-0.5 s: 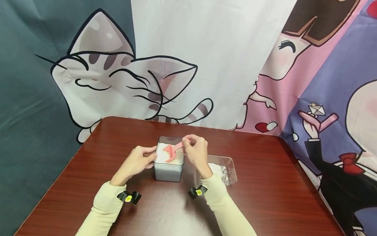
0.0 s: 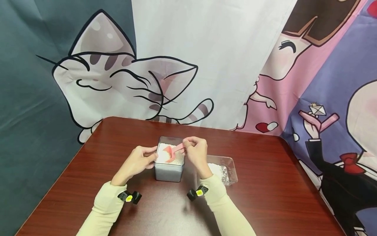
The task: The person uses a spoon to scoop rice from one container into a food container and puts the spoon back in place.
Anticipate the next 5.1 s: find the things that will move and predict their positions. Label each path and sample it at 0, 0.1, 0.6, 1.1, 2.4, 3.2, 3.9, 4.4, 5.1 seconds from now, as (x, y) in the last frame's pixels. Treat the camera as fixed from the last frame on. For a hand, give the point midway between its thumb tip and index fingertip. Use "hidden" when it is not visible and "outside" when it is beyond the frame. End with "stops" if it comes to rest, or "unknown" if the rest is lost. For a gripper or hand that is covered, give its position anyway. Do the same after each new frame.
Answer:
pink plastic scoop: (173, 151) (173, 152) (174, 150) (175, 149) (184, 145) (217, 146) (244, 154) (243, 160) (239, 162)
right hand: (183, 141) (184, 141) (190, 142) (193, 143) (204, 140) (238, 142) (264, 150) (263, 152) (257, 152)

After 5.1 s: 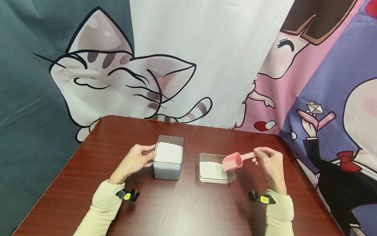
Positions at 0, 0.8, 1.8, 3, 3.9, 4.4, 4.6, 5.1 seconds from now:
pink plastic scoop: (237, 160) (234, 158) (208, 142) (179, 144) (173, 150) stops
right hand: (255, 150) (252, 148) (229, 134) (185, 129) (178, 141) (183, 140) (185, 140) (190, 143)

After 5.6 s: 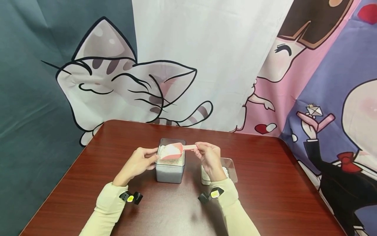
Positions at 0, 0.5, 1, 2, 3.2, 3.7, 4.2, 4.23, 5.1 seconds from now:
pink plastic scoop: (177, 149) (179, 149) (183, 148) (223, 153) (232, 160) stops
right hand: (195, 144) (197, 144) (203, 143) (243, 149) (251, 153) (249, 154) (248, 153) stops

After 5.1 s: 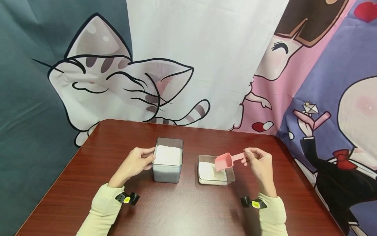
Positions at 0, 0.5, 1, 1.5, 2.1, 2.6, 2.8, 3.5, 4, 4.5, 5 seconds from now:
pink plastic scoop: (229, 160) (227, 156) (211, 146) (189, 143) (180, 146) (177, 149) (176, 150) (171, 153) stops
right hand: (245, 149) (247, 149) (232, 139) (207, 131) (194, 132) (186, 135) (186, 136) (180, 142) (182, 143) (187, 145) (190, 146)

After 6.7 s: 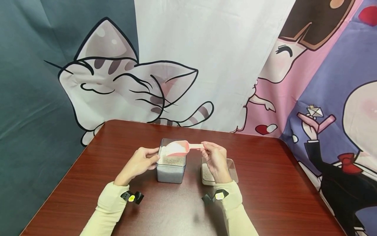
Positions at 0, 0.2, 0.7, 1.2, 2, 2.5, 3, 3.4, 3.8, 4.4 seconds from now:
pink plastic scoop: (183, 147) (188, 146) (205, 145) (224, 148) (248, 155) (249, 159) (249, 163) (248, 163) (245, 161) (243, 162)
right hand: (202, 143) (207, 141) (225, 141) (245, 145) (268, 152) (268, 156) (268, 157) (268, 156) (265, 153) (262, 152)

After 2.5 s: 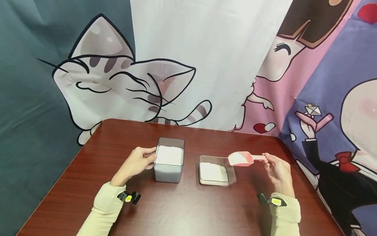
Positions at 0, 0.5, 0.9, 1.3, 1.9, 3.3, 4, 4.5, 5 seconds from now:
pink plastic scoop: (247, 159) (247, 162) (246, 162) (243, 161) (241, 161) (234, 155) (231, 153) (217, 149) (201, 143)
right hand: (266, 155) (266, 156) (266, 155) (263, 152) (260, 151) (255, 148) (251, 149) (239, 142) (221, 134)

